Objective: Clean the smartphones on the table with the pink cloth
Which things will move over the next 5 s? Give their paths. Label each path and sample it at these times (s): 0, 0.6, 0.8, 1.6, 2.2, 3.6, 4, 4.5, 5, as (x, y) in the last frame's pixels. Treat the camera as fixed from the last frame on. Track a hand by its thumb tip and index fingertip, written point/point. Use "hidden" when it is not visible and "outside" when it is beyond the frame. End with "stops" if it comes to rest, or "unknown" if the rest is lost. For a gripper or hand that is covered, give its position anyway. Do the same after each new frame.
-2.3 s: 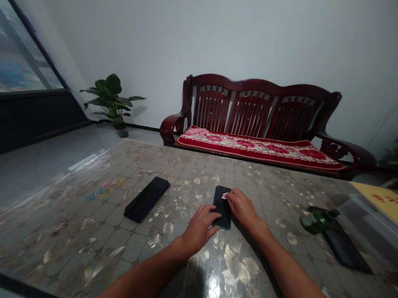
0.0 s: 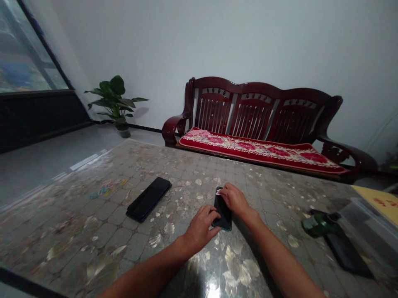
small pink cloth: (219, 192) (221, 198) (226, 193) (228, 199) (227, 194) (223, 194) (219, 193) (219, 197) (223, 207)
right hand: (221, 195)/(217, 196) (226, 199)/(220, 200) (228, 195)/(223, 196) (231, 199)/(226, 200) (230, 197)/(225, 198) (225, 195)/(221, 196) (222, 195)/(217, 196) (222, 199)/(217, 202) (227, 205)/(221, 208)

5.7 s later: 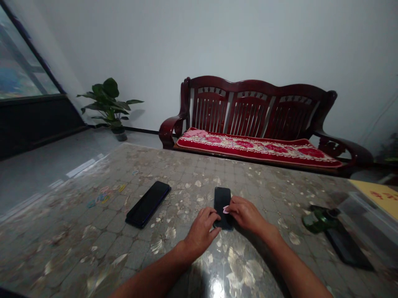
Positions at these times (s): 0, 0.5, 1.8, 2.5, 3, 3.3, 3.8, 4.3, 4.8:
small pink cloth: (226, 209) (228, 211) (215, 200) (222, 194) (220, 203) (220, 202) (218, 207) (223, 206) (228, 206)
right hand: (231, 210)/(225, 213) (232, 211)/(226, 215) (218, 200)/(214, 203) (225, 194)/(221, 196) (224, 202)/(219, 204) (223, 202)/(218, 204) (222, 207)/(218, 209) (225, 208)/(220, 210) (231, 208)/(226, 209)

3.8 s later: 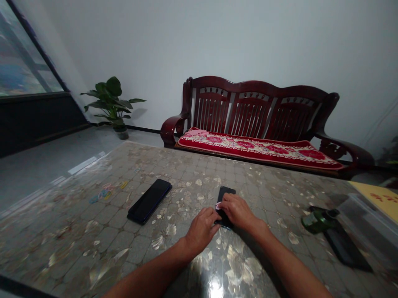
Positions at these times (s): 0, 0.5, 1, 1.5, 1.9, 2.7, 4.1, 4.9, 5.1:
small pink cloth: (218, 205) (223, 204) (228, 204) (229, 207) (230, 206) (220, 201) (248, 198) (241, 197) (236, 201)
left hand: (217, 226)/(221, 222) (217, 225)/(221, 222) (218, 225)/(221, 222) (218, 225)/(221, 222) (218, 225)/(221, 222) (217, 224)/(221, 222) (214, 199)/(232, 194) (214, 227)/(212, 201) (212, 226)/(211, 203)
right hand: (222, 205)/(218, 207) (225, 206)/(221, 209) (231, 207)/(226, 208) (234, 209)/(228, 210) (234, 208)/(228, 210) (224, 203)/(220, 205) (249, 192)/(248, 190) (241, 198)/(236, 196) (239, 202)/(234, 201)

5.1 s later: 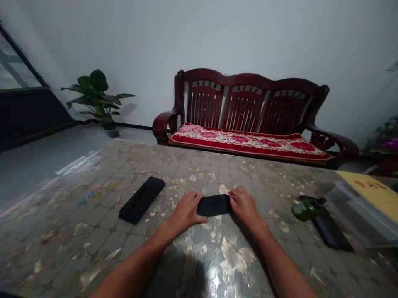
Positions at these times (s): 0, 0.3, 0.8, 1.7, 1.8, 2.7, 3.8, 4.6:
small pink cloth: (230, 195) (228, 194) (226, 195) (222, 197) (227, 194) (224, 198) (231, 199) (231, 206)
left hand: (206, 220)/(205, 198) (205, 218)/(205, 200) (206, 217)/(206, 200) (206, 218)/(206, 200) (206, 218)/(206, 200) (205, 218)/(206, 199) (205, 215)/(207, 197) (206, 212)/(208, 194)
right hand: (232, 196)/(228, 195) (230, 195)/(227, 195) (227, 196)/(225, 196) (227, 198)/(223, 198) (228, 197)/(224, 197) (227, 199)/(224, 200) (235, 201)/(230, 202) (232, 207)/(229, 210)

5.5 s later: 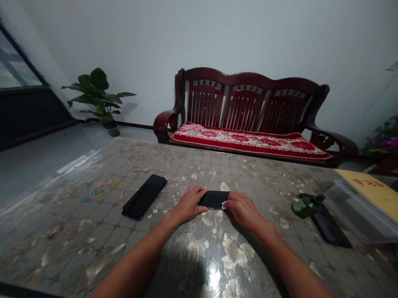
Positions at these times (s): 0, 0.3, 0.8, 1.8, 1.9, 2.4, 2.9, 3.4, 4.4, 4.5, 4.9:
small pink cloth: (224, 204) (221, 204) (227, 202) (224, 199) (225, 199) (230, 191) (231, 191) (226, 192) (223, 194) (228, 193) (228, 193)
right hand: (227, 205)/(223, 209) (224, 205)/(221, 208) (230, 203)/(226, 206) (229, 199)/(225, 202) (229, 199)/(225, 202) (233, 195)/(229, 195) (231, 194)/(228, 194) (229, 194)/(226, 195) (228, 196)/(224, 197) (231, 195)/(228, 195) (231, 195)/(227, 195)

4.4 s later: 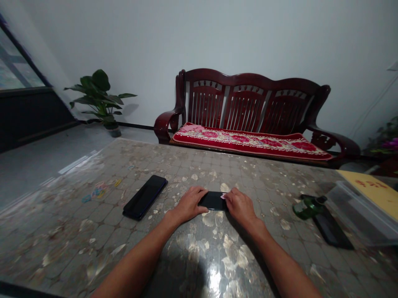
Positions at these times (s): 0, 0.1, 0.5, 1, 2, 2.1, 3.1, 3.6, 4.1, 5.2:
small pink cloth: (224, 195) (229, 194) (228, 194) (233, 192) (230, 193) (225, 194) (228, 194) (232, 193) (231, 193) (225, 193)

